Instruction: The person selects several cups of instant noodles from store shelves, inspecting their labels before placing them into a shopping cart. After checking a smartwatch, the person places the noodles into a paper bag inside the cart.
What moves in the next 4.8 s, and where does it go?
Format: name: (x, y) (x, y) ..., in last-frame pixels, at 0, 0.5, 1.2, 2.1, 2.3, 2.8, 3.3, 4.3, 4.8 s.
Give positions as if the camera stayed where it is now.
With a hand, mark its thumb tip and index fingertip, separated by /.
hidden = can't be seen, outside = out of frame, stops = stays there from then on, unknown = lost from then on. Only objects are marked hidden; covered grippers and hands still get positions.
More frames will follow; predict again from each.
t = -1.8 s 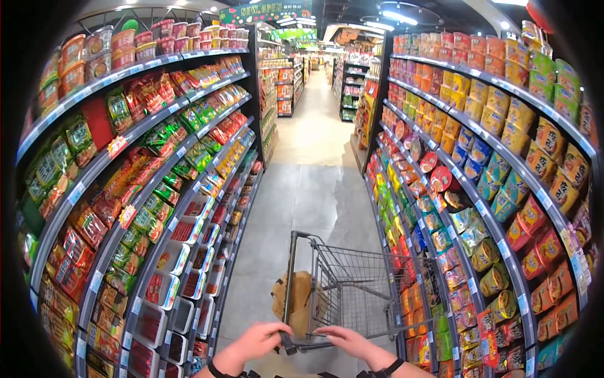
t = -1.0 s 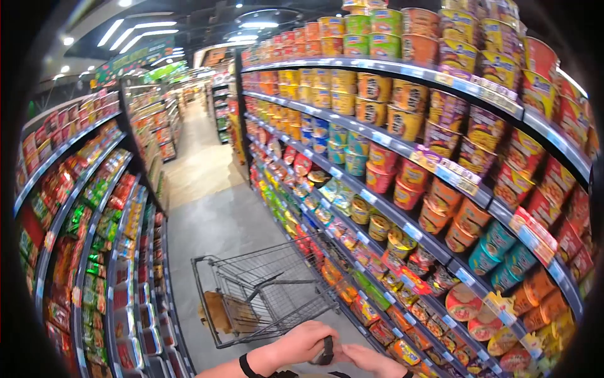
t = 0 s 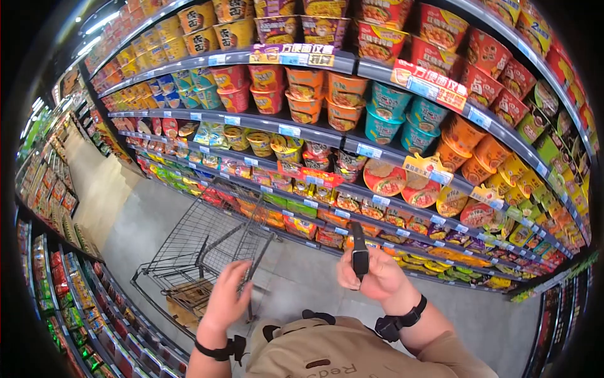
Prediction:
black smartwatch: (360, 260) (385, 246) (440, 256) (288, 251) (241, 271) (203, 353) (175, 359) (139, 336) (167, 340)
left hand: (250, 287)/(250, 265) (218, 291)/(216, 273) (262, 281)/(267, 262) (208, 338)/(200, 323) (201, 361)/(190, 348) (206, 376)/(186, 359) (175, 360)/(170, 353) (139, 347)/(138, 342) (164, 339)/(166, 341)
right hand: (376, 258)/(340, 259) (404, 244)/(365, 249) (456, 260)/(421, 253) (301, 244)/(268, 252) (249, 263)/(226, 275) (201, 350)/(203, 357) (176, 359)/(181, 366) (144, 326)/(148, 330) (188, 312)/(190, 313)

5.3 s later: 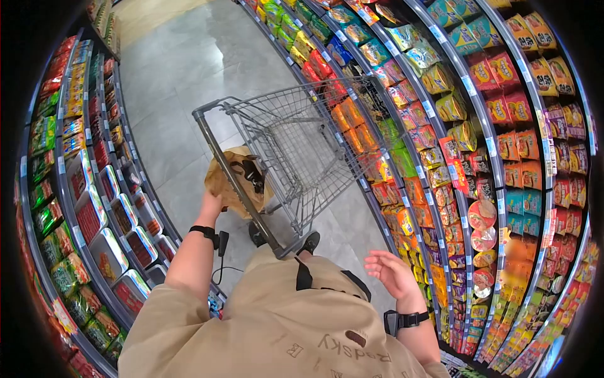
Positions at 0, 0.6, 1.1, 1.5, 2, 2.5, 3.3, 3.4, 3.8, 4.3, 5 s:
gray wire shopping cart: (294, 151) (294, 151) (294, 151) (307, 147) (302, 143) (303, 137) (308, 142) (307, 140) (306, 140) (301, 141) (298, 148)
brown paper bag: (239, 181) (247, 187) (238, 190) (241, 181) (241, 181) (241, 181) (245, 174) (245, 174) (243, 173) (238, 189) (265, 172)
left hand: (221, 194)/(217, 191) (231, 197)/(226, 194) (223, 198)/(231, 200) (249, 195)/(246, 191) (249, 197)/(244, 194) (250, 197)/(240, 194) (253, 198)/(239, 192) (252, 198)/(238, 191) (252, 197)/(242, 192) (252, 196)/(243, 192) (263, 193)/(255, 176)
right hand: (383, 258)/(372, 253) (401, 281)/(393, 277) (401, 245)/(392, 243) (415, 201)/(407, 199) (353, 191)/(342, 194) (266, 206)/(256, 200) (260, 198)/(255, 195) (260, 199)/(256, 194) (265, 195)/(254, 186) (286, 156)/(278, 152) (396, 224)/(390, 222)

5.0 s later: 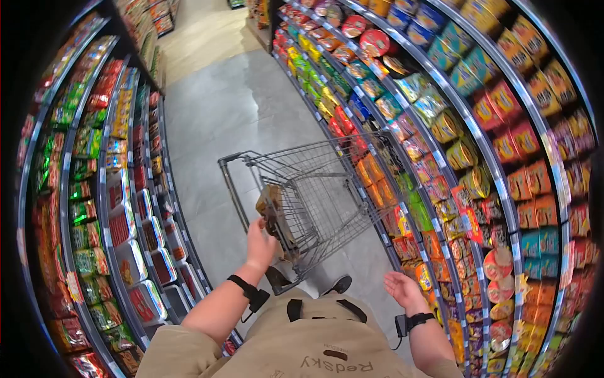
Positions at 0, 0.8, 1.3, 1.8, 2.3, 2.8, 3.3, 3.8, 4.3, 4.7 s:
gray wire shopping cart: (310, 200) (318, 200) (327, 187) stops
orange instant noodle cup: (539, 178) (539, 178) (539, 178) (539, 178) (539, 178) (537, 189) (533, 205) (507, 252) (461, 248) (401, 229)
left hand: (268, 236)/(263, 221) (275, 211)/(269, 199) (369, 258)/(367, 252) (498, 208)/(501, 202) (531, 177)/(535, 161) (530, 178)/(535, 167) (527, 217)/(532, 194) (507, 262)/(518, 240) (465, 260)/(457, 257) (402, 242)/(393, 240)
right hand: (395, 276)/(390, 273) (435, 328)/(432, 326) (456, 324)/(454, 321) (506, 288)/(508, 280) (538, 223)/(547, 205) (541, 214)/(545, 198) (538, 248)/(538, 234) (509, 258)/(504, 264) (471, 248)/(471, 254) (419, 226)/(422, 231)

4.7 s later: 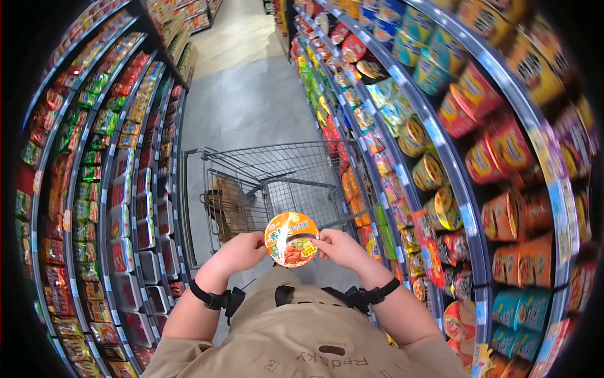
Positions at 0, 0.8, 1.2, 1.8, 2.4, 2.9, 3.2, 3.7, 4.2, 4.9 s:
orange instant noodle cup: (292, 239) (284, 233) (278, 227) stops
orange instant noodle cup: (535, 262) (535, 262) (535, 262) (535, 262) (535, 262) (535, 262) (535, 262) (535, 276) (531, 297) (410, 326)
left hand: (268, 248)/(267, 245) (272, 238)/(268, 237) (270, 231)/(272, 235) (255, 208)/(255, 211) (409, 253)/(393, 257) (533, 241)/(526, 243) (540, 236)/(541, 234) (542, 242)/(540, 245) (531, 280)/(523, 276) (398, 318)/(382, 323)
right hand: (314, 241)/(320, 249) (289, 232)/(294, 236) (283, 222)/(288, 223) (348, 238)/(345, 242) (436, 342)/(430, 344) (513, 321)/(503, 326) (540, 298)/(529, 299) (543, 298)/(536, 296) (528, 323)/(520, 332) (420, 343)/(416, 348)

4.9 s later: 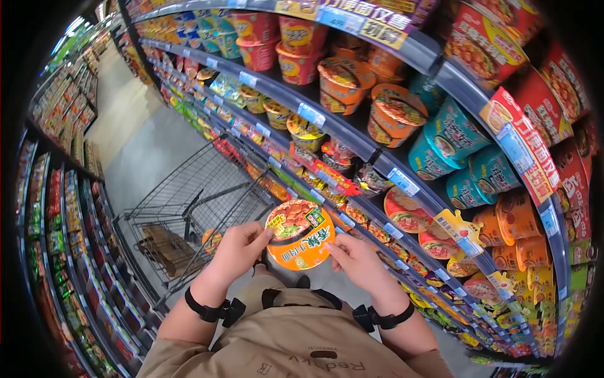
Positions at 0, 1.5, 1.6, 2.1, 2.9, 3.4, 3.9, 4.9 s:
orange instant noodle cup: (299, 234) (202, 240) stops
teal instant noodle cup: (457, 132) (457, 132) (457, 132) (457, 132) (457, 132) (457, 132) (449, 146) (421, 229)
left hand: (271, 231)/(263, 245) (194, 245)/(197, 251) (193, 245)/(197, 249) (185, 238)/(183, 239) (294, 202)/(287, 207) (396, 149)/(406, 136) (438, 120)/(442, 117) (392, 263)/(425, 207)
right hand: (328, 246)/(333, 256) (208, 236)/(214, 238) (208, 234)/(214, 236) (218, 212)/(220, 208) (395, 285)/(389, 290) (453, 240)/(452, 225) (465, 183)/(472, 160) (437, 270)/(442, 245)

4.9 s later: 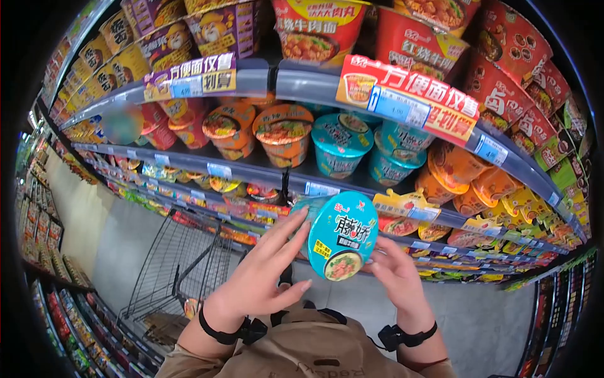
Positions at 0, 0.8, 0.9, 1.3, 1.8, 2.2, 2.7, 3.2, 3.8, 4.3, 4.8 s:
teal instant noodle cup: (338, 234) (208, 305) (190, 310) (175, 316) (184, 316) (180, 315) stops
teal instant noodle cup: (339, 146) (339, 146) (339, 146) (339, 146) (339, 146) (339, 146) (339, 146) (339, 146) (339, 146) (340, 154) (342, 162)
left hand: (307, 283)/(310, 224) (188, 308)/(185, 316) (172, 314)/(171, 322) (162, 323)/(165, 329) (179, 327)/(178, 329) (177, 327)/(178, 329) (181, 302)/(181, 306) (263, 264)/(258, 265) (310, 173)/(302, 155) (331, 178)/(321, 180) (328, 186)/(320, 156)
right hand: (374, 264)/(371, 237) (217, 298)/(226, 297) (195, 301)/(204, 300) (175, 308)/(180, 304) (183, 308)/(187, 306) (182, 295)/(186, 293) (248, 272)/(247, 270) (379, 281)/(376, 285) (380, 211)/(377, 222) (366, 157)/(360, 170) (363, 182)/(361, 197)

